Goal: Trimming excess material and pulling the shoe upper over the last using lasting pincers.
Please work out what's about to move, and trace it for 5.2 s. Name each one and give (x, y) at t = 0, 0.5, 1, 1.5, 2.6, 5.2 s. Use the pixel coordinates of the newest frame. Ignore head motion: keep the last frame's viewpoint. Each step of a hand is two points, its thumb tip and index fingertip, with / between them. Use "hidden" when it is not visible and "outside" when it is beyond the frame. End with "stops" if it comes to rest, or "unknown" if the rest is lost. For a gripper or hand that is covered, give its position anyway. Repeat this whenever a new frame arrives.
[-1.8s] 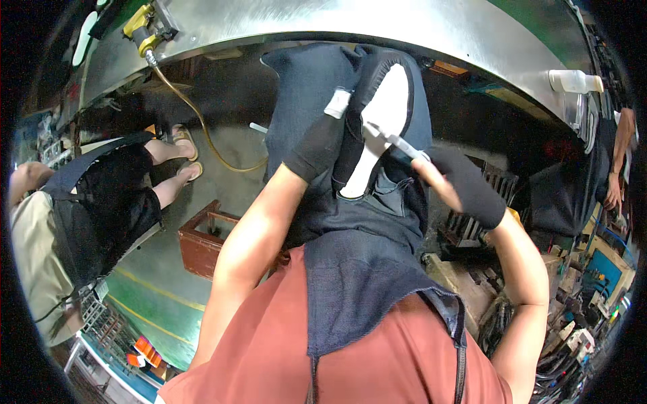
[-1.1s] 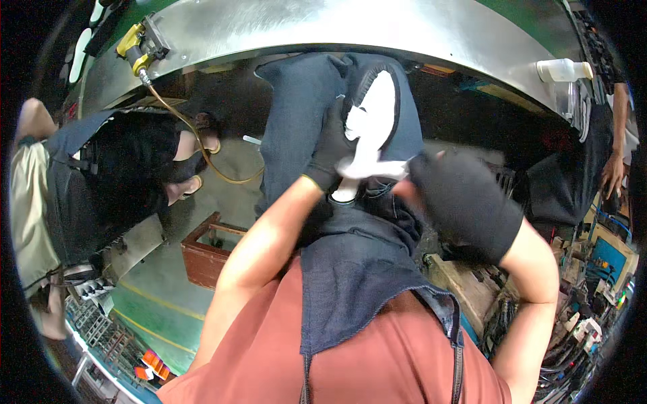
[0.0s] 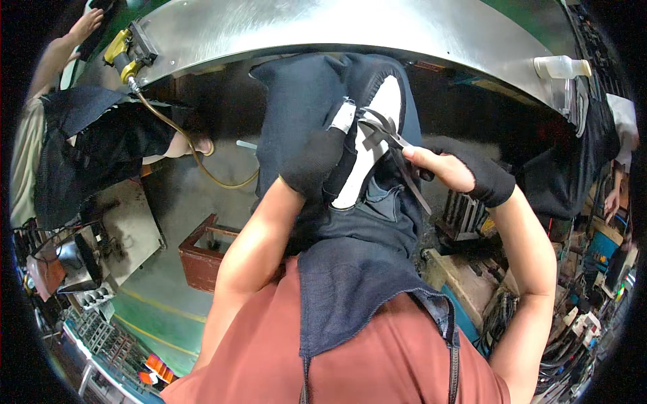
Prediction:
metal lasting pincers: (390, 136) (379, 166) (377, 147) (392, 207) (412, 166) (414, 146)
black shoe with white insole: (368, 139) (371, 136) (368, 134) (374, 144) (352, 142) outside
left hand: (346, 130)/(349, 120) (365, 142)/(348, 105) (370, 171)/(353, 109) (380, 166)/(342, 110) (359, 154)/(332, 103) (301, 69)/(304, 48)
right hand: (406, 152)/(409, 173) (413, 194)/(433, 179) (388, 187)/(409, 172) (403, 215)/(415, 200) (415, 178)/(395, 200) (418, 164)/(398, 187)

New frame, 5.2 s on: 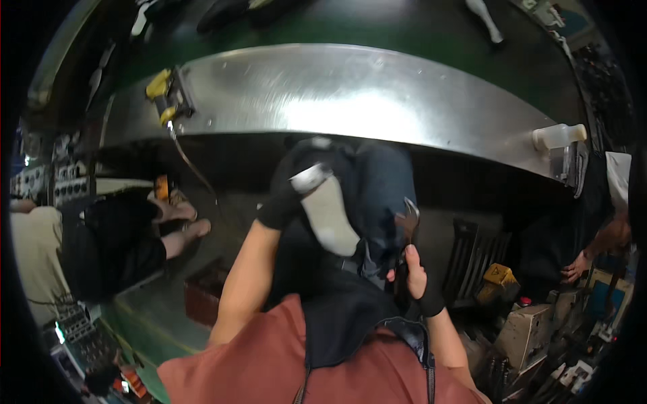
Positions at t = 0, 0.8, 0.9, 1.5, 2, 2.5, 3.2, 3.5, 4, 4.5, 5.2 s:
metal lasting pincers: (406, 230) (382, 237) (386, 240) (360, 211) (348, 234) (354, 324) (365, 237) (369, 286) (388, 201) (366, 215) (378, 252)
black shoe with white insole: (323, 207) (343, 231) (345, 236) (344, 223) (340, 233) (336, 283) (338, 224) (340, 255) (348, 222) (357, 219) (357, 219)
left hand: (317, 165)/(321, 144) (357, 206)/(363, 182) (357, 204)/(367, 187) (341, 158)/(358, 162) (335, 192)/(351, 185) (320, 248)/(344, 232) (338, 176)/(350, 178) (331, 199)/(354, 205) (338, 216)/(328, 182) (351, 228)/(332, 194) (334, 263)/(327, 239)
right hand: (408, 246)/(390, 264) (395, 252)/(372, 253) (398, 252)/(374, 254) (360, 229)/(357, 235) (340, 258)/(338, 260) (356, 321)/(351, 307) (357, 260)/(353, 276) (355, 292)/(357, 291) (395, 201)/(381, 217) (374, 225)/(392, 221) (386, 265)/(395, 269)

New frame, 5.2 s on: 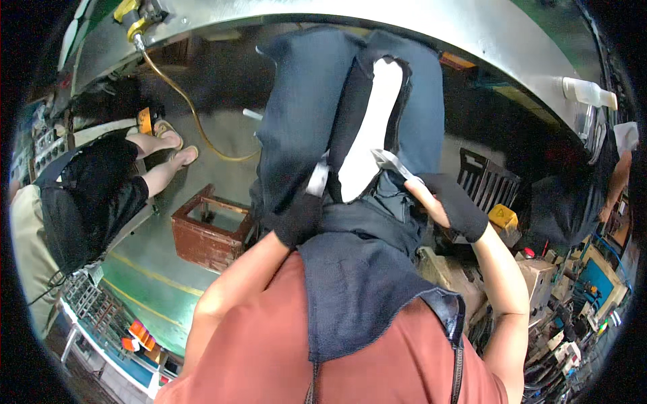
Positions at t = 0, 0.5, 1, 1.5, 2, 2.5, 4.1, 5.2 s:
metal lasting pincers: (398, 167) (388, 170) (370, 197) (417, 197) (394, 151) (372, 192) (409, 152) (379, 158)
black shoe with white insole: (370, 126) (378, 129) (379, 124) (398, 121) (387, 112) (381, 102) (382, 117) (388, 124)
left hand: (340, 178)/(332, 149) (347, 180)/(345, 161) (364, 191)/(340, 142) (372, 153)/(354, 107) (362, 175)/(343, 123) (373, 133)/(343, 94) (367, 103)/(369, 92) (400, 156)/(371, 84)
right hand: (410, 183)/(416, 191) (398, 192)/(409, 189) (382, 211)/(397, 200) (422, 227)/(428, 223) (411, 167)/(431, 165) (402, 213)/(421, 196) (422, 175)/(425, 170) (409, 193)/(423, 179)

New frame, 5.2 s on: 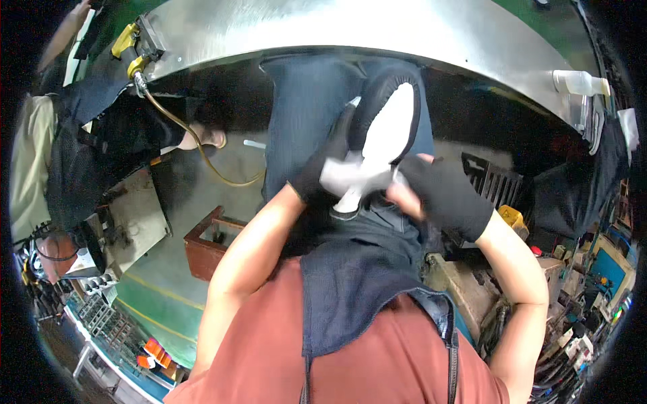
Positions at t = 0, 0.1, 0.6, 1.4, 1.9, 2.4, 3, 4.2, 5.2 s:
metal lasting pincers: (364, 179) (400, 158) (427, 158) (425, 155) (409, 158) (414, 159) (433, 155) (379, 130) (404, 185)
black shoe with white insole: (378, 139) (373, 139) (330, 58) outside outside outside outside outside hidden
black shoe with white insole: hidden hidden hidden hidden hidden hidden outside (340, 149) (357, 159)
left hand: (387, 172)/(355, 105) (386, 166)/(354, 97) (348, 18)/(360, 20) outside outside outside (272, 18)/outside (353, 60)/(375, 71) (329, 127)/(348, 121)
right hand: (393, 209)/(408, 193) (416, 181)/(426, 186) (434, 179)/(412, 201) (423, 173)/(417, 169) (405, 181)/(403, 175) (411, 170)/(399, 171) (436, 171)/(425, 160) (388, 142)/(365, 164) (394, 223)/(388, 225)

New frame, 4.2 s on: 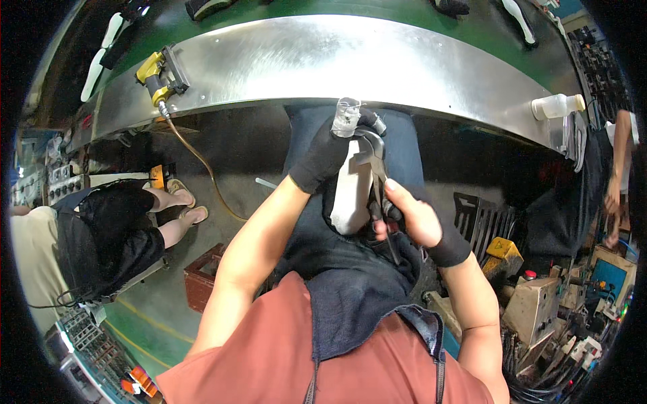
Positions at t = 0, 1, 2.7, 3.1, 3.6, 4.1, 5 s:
metal lasting pincers: (377, 174) (398, 218) (393, 182) (375, 201) (364, 225) (332, 232) (382, 234)
black shoe with white insole: (352, 184) (360, 198) (370, 183) (364, 185) (361, 180) (361, 175) (350, 197)
left hand: (357, 115)/(374, 124) (335, 171)/(350, 167) (355, 171)/(341, 143) (359, 212)/(334, 175) (344, 232)/(330, 199) (348, 226)/(347, 212) (318, 249)/(310, 216)
right hand: (385, 183)/(365, 203) (391, 249)/(386, 252) (402, 186)/(419, 196) (393, 222)/(399, 218) (382, 236)/(395, 233) (375, 245)/(381, 229) (398, 243)/(407, 239)

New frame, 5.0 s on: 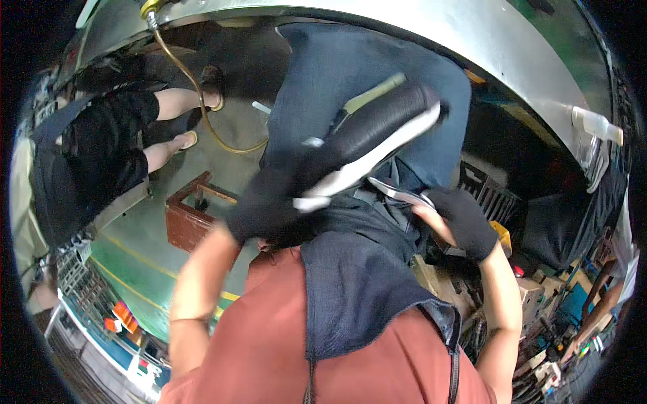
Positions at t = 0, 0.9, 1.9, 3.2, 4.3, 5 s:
metal lasting pincers: (400, 195) (399, 163) (424, 163) (464, 180) (450, 160) (447, 163)
black shoe with white insole: (372, 141) (399, 116) (414, 133) (403, 129) (404, 131) (415, 139)
left hand: (322, 198)/(320, 156) (376, 176)/(356, 128) (401, 185)/(378, 111) (400, 133)/(381, 92) (401, 130)/(389, 93) (404, 145)/(422, 113)
right hand: (418, 211)/(427, 207) (414, 176)/(431, 168) (439, 190)/(444, 201) (472, 202)/(492, 201) (468, 190)/(482, 191) (456, 189)/(457, 198)

